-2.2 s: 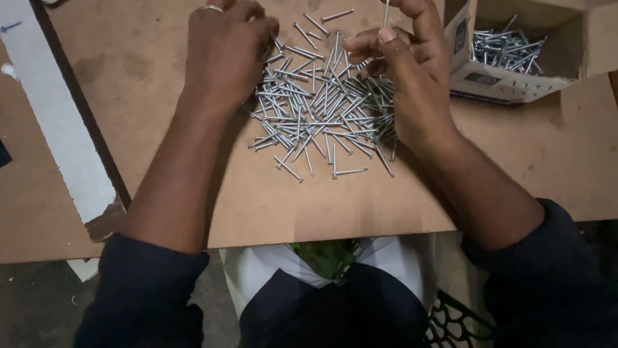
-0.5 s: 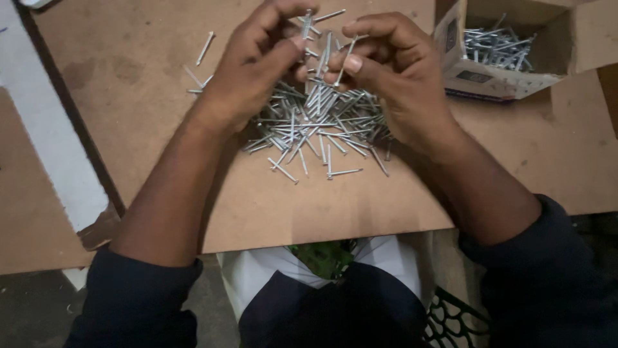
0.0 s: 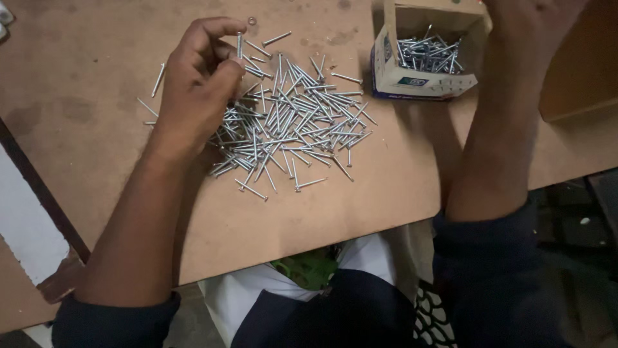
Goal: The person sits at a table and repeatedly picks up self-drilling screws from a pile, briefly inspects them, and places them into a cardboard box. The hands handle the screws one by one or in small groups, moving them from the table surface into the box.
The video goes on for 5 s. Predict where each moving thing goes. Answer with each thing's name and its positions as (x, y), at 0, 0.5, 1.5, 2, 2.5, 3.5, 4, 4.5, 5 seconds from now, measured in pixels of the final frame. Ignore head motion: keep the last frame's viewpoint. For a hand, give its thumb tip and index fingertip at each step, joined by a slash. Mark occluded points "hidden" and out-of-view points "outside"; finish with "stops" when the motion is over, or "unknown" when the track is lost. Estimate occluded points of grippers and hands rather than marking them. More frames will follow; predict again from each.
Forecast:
silver screw: (239, 45) (248, 55) (301, 70) hidden hidden hidden hidden hidden hidden
silver screw: hidden hidden (267, 64) (249, 39) (254, 43) (342, 26) (429, 15) hidden hidden
left hand: (241, 61)/(243, 25) (247, 74)/(255, 39) (261, 74)/(255, 36) (248, 60)/(237, 28) (253, 65)/(244, 35) (249, 53)/(251, 33) (234, 42)/(236, 30) (207, 30)/(202, 21) (220, 82)/(209, 77)

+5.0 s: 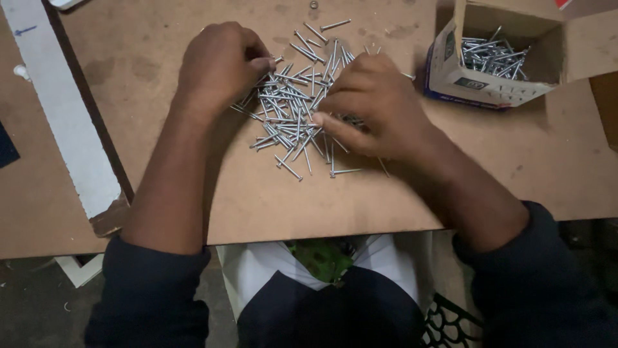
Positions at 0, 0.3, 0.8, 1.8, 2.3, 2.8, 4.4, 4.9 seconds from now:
silver screw: (276, 61) (278, 61) (264, 20) (335, 61) hidden hidden hidden hidden
left hand: (276, 62)/(266, 56) (279, 56)/(272, 51) (271, 12)/outside (326, 67)/(329, 47) (314, 46)/(311, 34) (322, 64)/(316, 52) (240, 35)/(232, 28) (267, 51)/(255, 47)
right hand: (320, 119)/(325, 108) (316, 128)/(322, 115) (324, 113)/(329, 102) (339, 77)/(343, 41) unknown

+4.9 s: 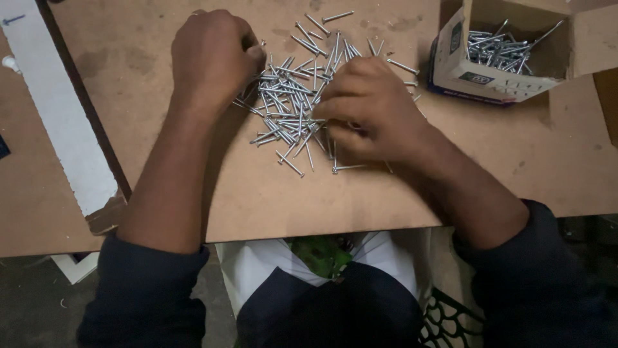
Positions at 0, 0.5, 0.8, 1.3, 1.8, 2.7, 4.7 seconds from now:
silver screw: (261, 44) (263, 9) (265, 8) (300, 35) (333, 61) (338, 57) hidden
left hand: (267, 43)/(255, 40) (271, 6)/(258, 4) (276, 14)/outside (307, 60)/(309, 5) (319, 61)/(323, 33) (321, 57)/(324, 48) (189, 40)/(174, 23)
right hand: (334, 126)/(320, 114) (347, 109)/(332, 98) (346, 109)/(332, 97) (346, 71)/(343, 41) (356, 58)/(353, 48) (358, 58)/(353, 50) (573, 2)/(570, 1)

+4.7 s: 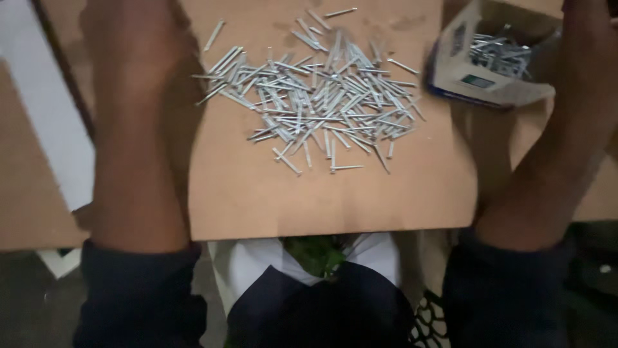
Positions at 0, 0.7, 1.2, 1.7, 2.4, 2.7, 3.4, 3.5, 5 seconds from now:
silver screw: hidden (209, 8) (211, 42) (213, 38) (217, 15) (317, 15) (342, 29) (355, 29) hidden
silver screw: hidden hidden hidden hidden hidden hidden (336, 36) (335, 32) (336, 22)
left hand: (184, 30)/(169, 11) (206, 31)/(194, 26) (200, 63)/(190, 48) (209, 62)/(198, 45) (217, 43)/(207, 30) (314, 37)/(307, 20) (327, 55)/(323, 47) (328, 52)/(324, 42) (319, 41)/(321, 27)
right hand: (574, 7)/(571, 6) (362, 80)/(366, 76) (357, 84)/(359, 77) (350, 89)/(356, 85) (347, 91)/(352, 85) (334, 102)/(351, 78) (353, 75)/(356, 66) (366, 64)/(369, 59) (582, 36)/(584, 28)

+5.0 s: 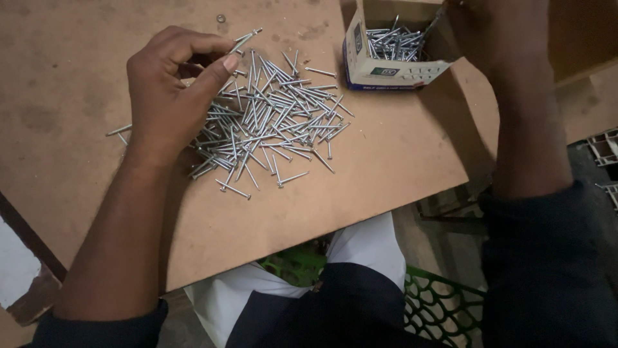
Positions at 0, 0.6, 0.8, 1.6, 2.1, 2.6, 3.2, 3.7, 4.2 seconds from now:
silver screw: (240, 43) (240, 44) (244, 47) (245, 46) (244, 48) (247, 72) hidden hidden hidden
left hand: (229, 64)/(227, 52) (230, 64)/(227, 50) (230, 67)/(229, 54) (230, 66)/(230, 52) (233, 68)/(231, 50) (237, 68)/(234, 56) (243, 72)/(244, 72) (180, 103)/(165, 94) (176, 115)/(168, 106)
right hand: (459, 12)/(458, 6) (446, 38)/(446, 24) (455, 25)/(458, 19) (443, 31)/(442, 22) (456, 14)/(462, 4) unknown

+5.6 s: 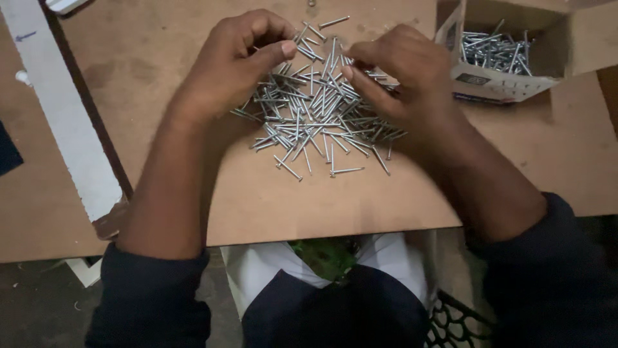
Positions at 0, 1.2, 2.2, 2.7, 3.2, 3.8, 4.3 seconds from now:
silver screw: hidden (357, 48) (338, 73) (341, 48) (333, 57) stops
silver screw: (300, 37) (313, 44) (330, 81) (340, 59) (330, 60) (323, 59) (323, 61)
left hand: (294, 51)/(295, 44) (313, 45)/(313, 30) (328, 83)/(329, 72) (314, 55)/(326, 34) (321, 65)/(324, 46) (325, 67)/(322, 31) (324, 73)/(324, 56)
right hand: (353, 70)/(355, 58) (382, 44)/(390, 39) (345, 79)/(342, 63) (367, 54)/(370, 43) (350, 71)/(356, 63) (337, 85)/(332, 76) (338, 81)/(330, 75)

